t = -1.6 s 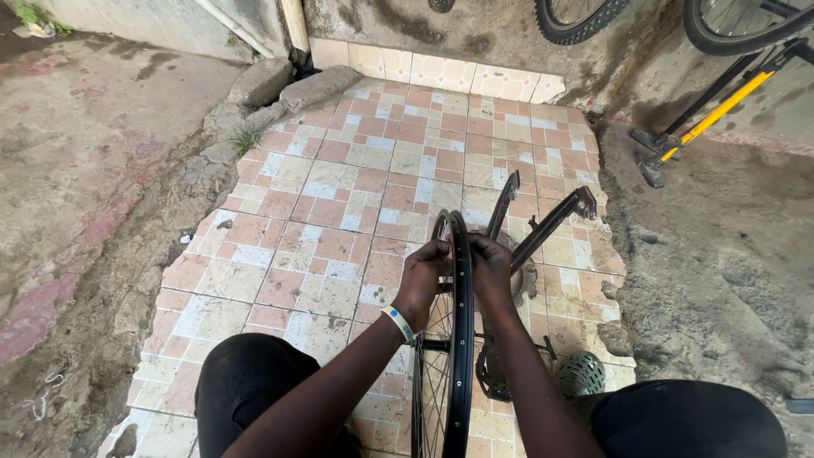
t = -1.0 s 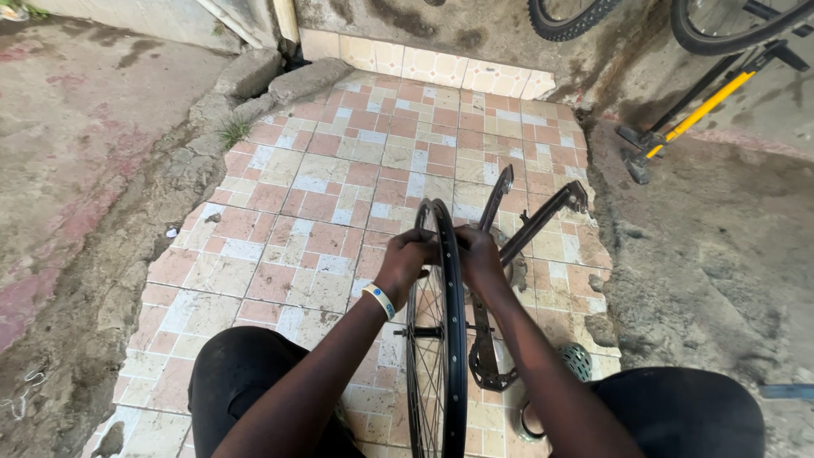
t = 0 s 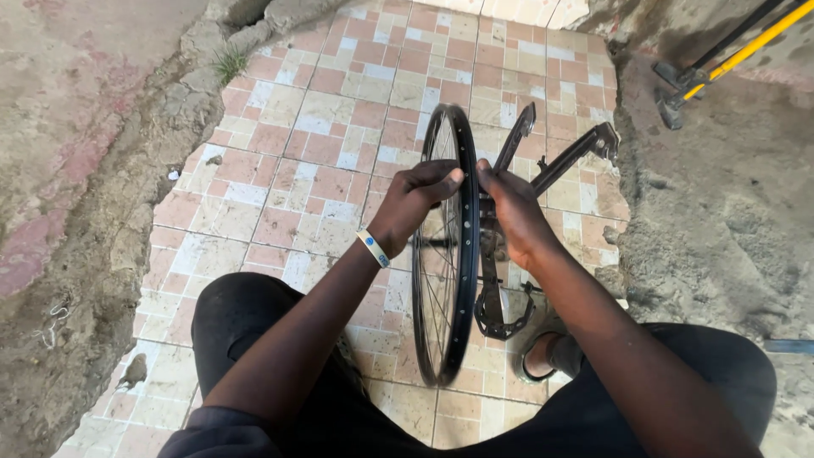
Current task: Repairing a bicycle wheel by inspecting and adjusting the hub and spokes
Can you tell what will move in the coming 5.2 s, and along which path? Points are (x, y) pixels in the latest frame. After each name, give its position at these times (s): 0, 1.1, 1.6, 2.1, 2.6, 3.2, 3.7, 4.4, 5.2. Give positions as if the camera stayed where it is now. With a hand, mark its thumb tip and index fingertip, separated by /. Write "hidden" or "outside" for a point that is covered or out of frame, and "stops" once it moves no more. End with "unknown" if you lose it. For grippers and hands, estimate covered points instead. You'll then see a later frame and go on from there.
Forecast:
black spoked bicycle wheel: (446, 243) (423, 261) (442, 262) (431, 264) (394, 262) (406, 263) (409, 258) (402, 256) (392, 245)
left hand: (469, 170)/(468, 165) (437, 164)/(426, 176) (429, 173)/(408, 185) (411, 175)/(408, 192) (377, 130)/(402, 148) (448, 170)/(437, 144) (445, 155)/(430, 137) (438, 147)/(427, 134) (399, 183)/(402, 127)
right hand: (481, 161)/(475, 178) (421, 250)/(427, 217) (467, 185)/(459, 216) (431, 213)/(429, 232) (424, 231)/(424, 209) (429, 222)/(432, 219) (429, 230)/(430, 227) (432, 206)/(426, 209) (426, 185)/(419, 190)

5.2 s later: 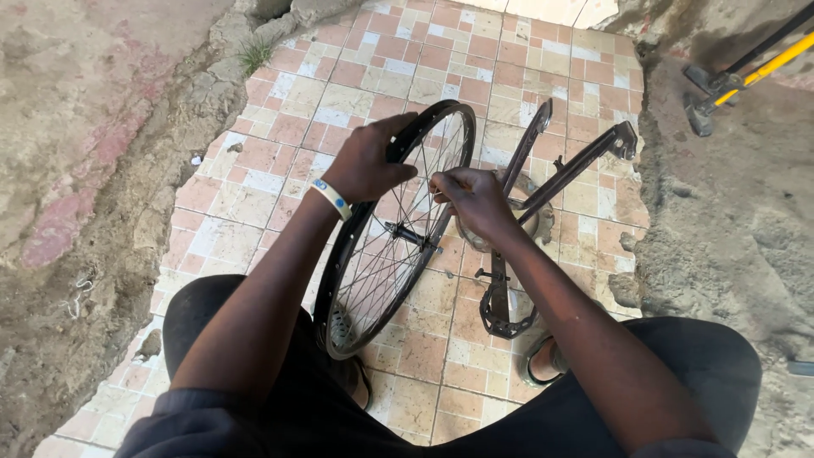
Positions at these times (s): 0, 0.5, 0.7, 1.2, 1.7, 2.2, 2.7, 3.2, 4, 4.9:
black spoked bicycle wheel: (401, 233) (398, 226) (403, 226) (408, 217) (409, 219) (423, 221) (394, 222) (409, 221) (403, 224) (396, 223)
left hand: (411, 171)/(416, 115) (397, 136)/(419, 105) (417, 131)/(439, 111) (433, 111)/(455, 104) (406, 86)/(436, 82) (403, 130)/(392, 104) (391, 127)/(399, 103) (433, 126)/(435, 110) (416, 154)/(408, 116) (408, 167)/(406, 138)
right hand: (437, 174)/(430, 179) (432, 191)/(429, 181) (410, 201)/(407, 188) (396, 235)/(398, 221) (430, 192)/(427, 187) (440, 175)/(430, 177) (434, 180)/(428, 183) (426, 184)/(427, 186) (419, 184)/(418, 186) (417, 177)/(410, 169)

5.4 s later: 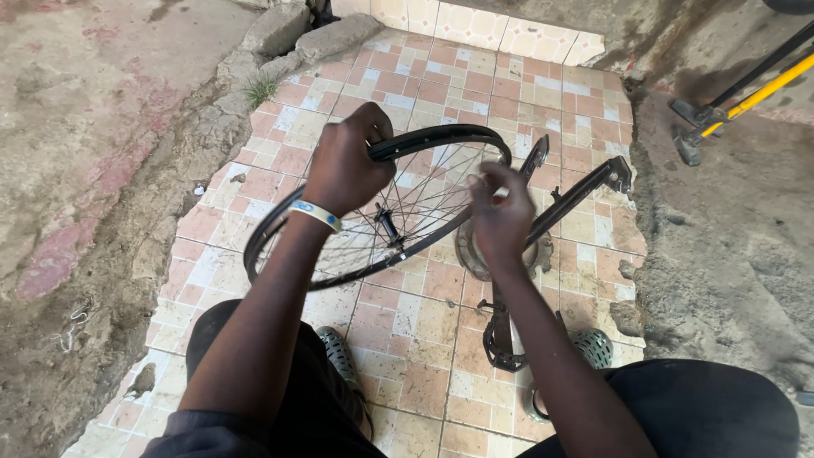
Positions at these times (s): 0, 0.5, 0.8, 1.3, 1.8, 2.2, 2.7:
black spoked bicycle wheel: (387, 225) (378, 213) (448, 181) (517, 184) (516, 186) (517, 187) (507, 189)
left hand: (383, 164)/(386, 141) (408, 128)/(429, 119) (468, 144)/(506, 128) (536, 155)/(535, 146) (532, 189)/(534, 178) (516, 214)/(519, 191) (489, 238)/(487, 224)
right hand: (471, 178)/(481, 165) (464, 191)/(476, 174) (500, 197)/(522, 184) (554, 196)/(578, 196) (555, 188)/(586, 183) (561, 172)/(581, 158) (547, 126)/(554, 126)

